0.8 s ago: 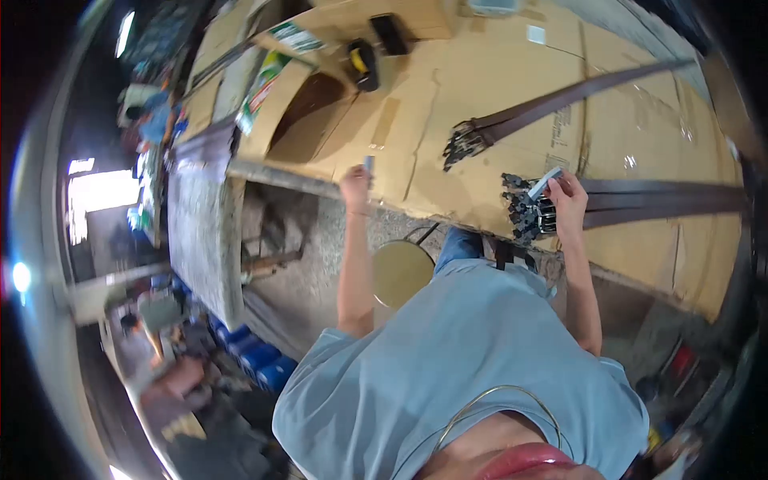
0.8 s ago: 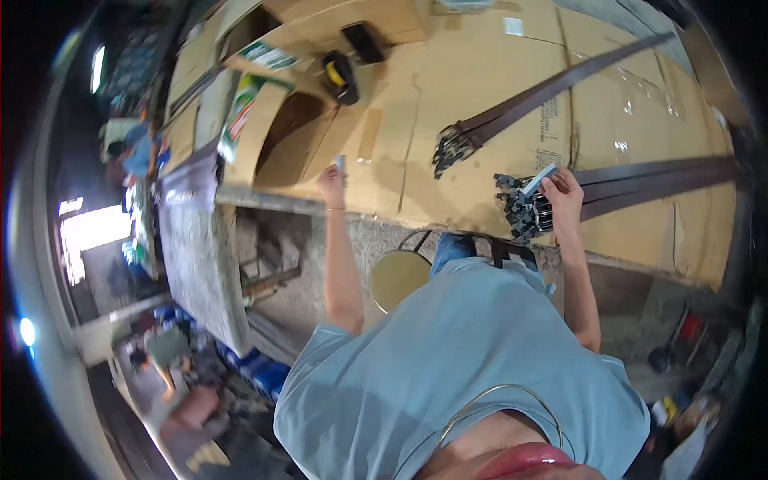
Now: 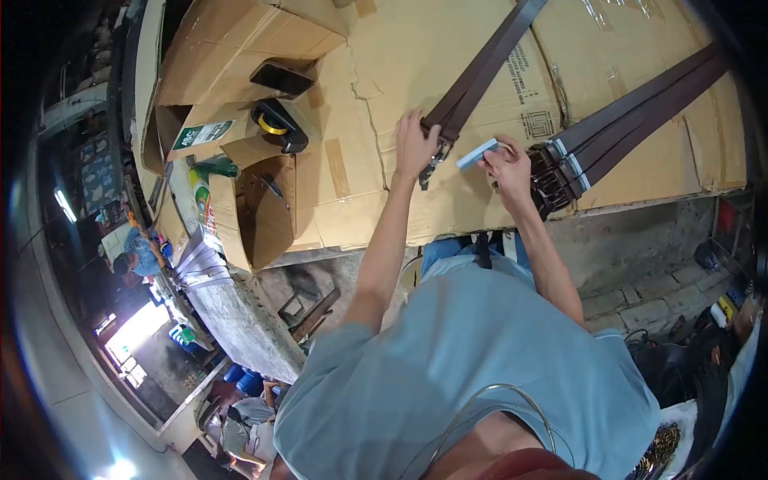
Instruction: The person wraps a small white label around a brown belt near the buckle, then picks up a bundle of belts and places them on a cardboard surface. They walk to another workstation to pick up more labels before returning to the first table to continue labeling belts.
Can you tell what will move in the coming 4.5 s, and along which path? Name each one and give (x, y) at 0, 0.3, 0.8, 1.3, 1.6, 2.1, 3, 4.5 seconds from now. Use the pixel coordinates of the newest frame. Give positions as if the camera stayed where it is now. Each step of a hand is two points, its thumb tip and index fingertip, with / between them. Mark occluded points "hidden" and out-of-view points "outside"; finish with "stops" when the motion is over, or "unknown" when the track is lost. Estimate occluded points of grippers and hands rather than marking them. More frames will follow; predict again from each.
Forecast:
small white label: (476, 154) (472, 117) (453, 167) (466, 212) (440, 200) stops
brown belt with buckle: (478, 82) (488, 81) (468, 144) (471, 144) (459, 164) (457, 169) (456, 169) (461, 165)
brown belt with buckle: (469, 74) (493, 80) (443, 165) (418, 222) stops
left hand: (435, 129)/(420, 114) (460, 129)/(446, 103) (435, 169)/(425, 153) (447, 201)/(436, 184) (437, 216)/(435, 205) (434, 203)/(438, 202) (435, 201)/(436, 202) (432, 216)/(431, 212)
right hand: (489, 151)/(492, 140) (477, 129)/(477, 126) (458, 178)/(461, 171) (470, 223)/(472, 217) (449, 207)/(451, 204) (445, 207)/(449, 204) (446, 211)/(455, 211) (448, 202)/(444, 200)

